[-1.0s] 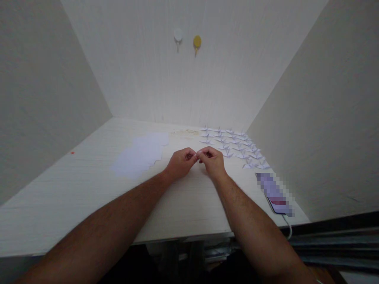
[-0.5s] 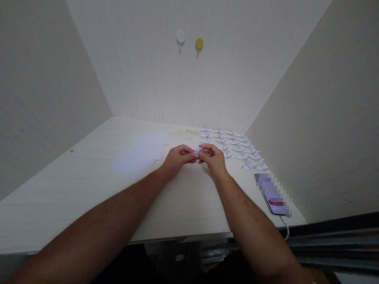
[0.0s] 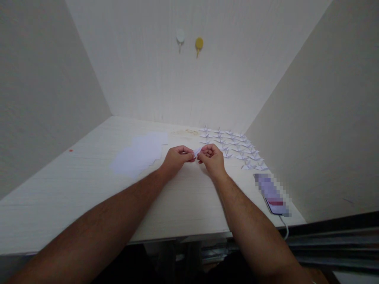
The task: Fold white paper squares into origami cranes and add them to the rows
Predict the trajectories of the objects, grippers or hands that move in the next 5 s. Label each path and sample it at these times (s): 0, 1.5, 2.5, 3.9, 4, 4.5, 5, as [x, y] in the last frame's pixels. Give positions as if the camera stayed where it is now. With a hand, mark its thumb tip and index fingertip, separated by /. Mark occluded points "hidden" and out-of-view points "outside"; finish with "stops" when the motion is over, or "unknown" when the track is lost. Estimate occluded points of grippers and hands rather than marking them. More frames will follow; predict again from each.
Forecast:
right hand: [197, 155]/[202, 151] [195, 155]/[197, 155] stops

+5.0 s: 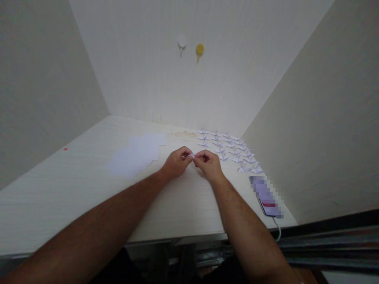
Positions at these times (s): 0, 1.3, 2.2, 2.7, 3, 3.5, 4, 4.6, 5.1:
right hand: [192, 158]/[195, 159] [195, 157]/[196, 159] [188, 161]/[191, 162] [191, 160]/[191, 164] [191, 161]/[192, 166] [192, 159]/[192, 163] [195, 157]/[194, 161] stops

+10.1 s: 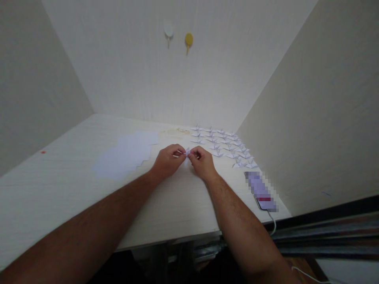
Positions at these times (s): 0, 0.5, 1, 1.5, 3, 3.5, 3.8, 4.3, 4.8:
right hand: [188, 154]/[190, 156] [189, 153]/[191, 154] [192, 150]/[194, 151] [188, 152]/[190, 154] [186, 154]/[189, 153] [184, 153]/[188, 151] [186, 153]/[188, 153] [187, 152]/[190, 153] [187, 153]/[190, 148]

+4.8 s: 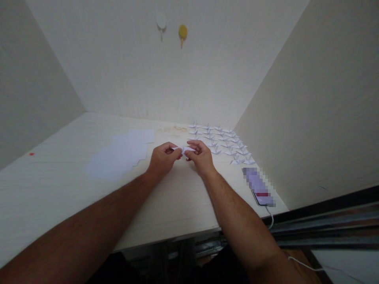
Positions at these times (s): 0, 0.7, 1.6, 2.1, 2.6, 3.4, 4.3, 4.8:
right hand: [185, 151]/[187, 146] [183, 151]/[186, 153] [185, 150]/[188, 148] [180, 153]/[186, 153] [182, 152]/[187, 156] [183, 153]/[186, 147] [183, 152]/[184, 155] [185, 151]/[185, 152]

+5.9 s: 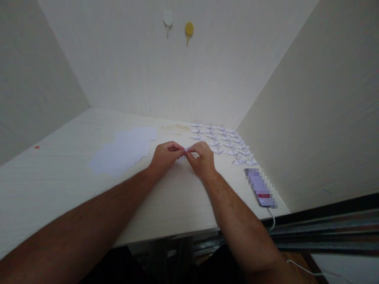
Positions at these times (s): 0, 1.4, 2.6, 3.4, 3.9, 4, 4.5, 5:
white origami paper crane: [185, 151] [182, 153] [201, 144] stops
left hand: [187, 152]/[184, 151] [184, 148]/[181, 147] [180, 147]/[180, 145] stops
right hand: [187, 150]/[187, 154] [188, 151]/[189, 153] [205, 144]/[205, 146] [205, 144]/[204, 146] [204, 144]/[203, 147] [204, 144]/[203, 146] [203, 144]/[203, 146] [201, 142]/[201, 145]

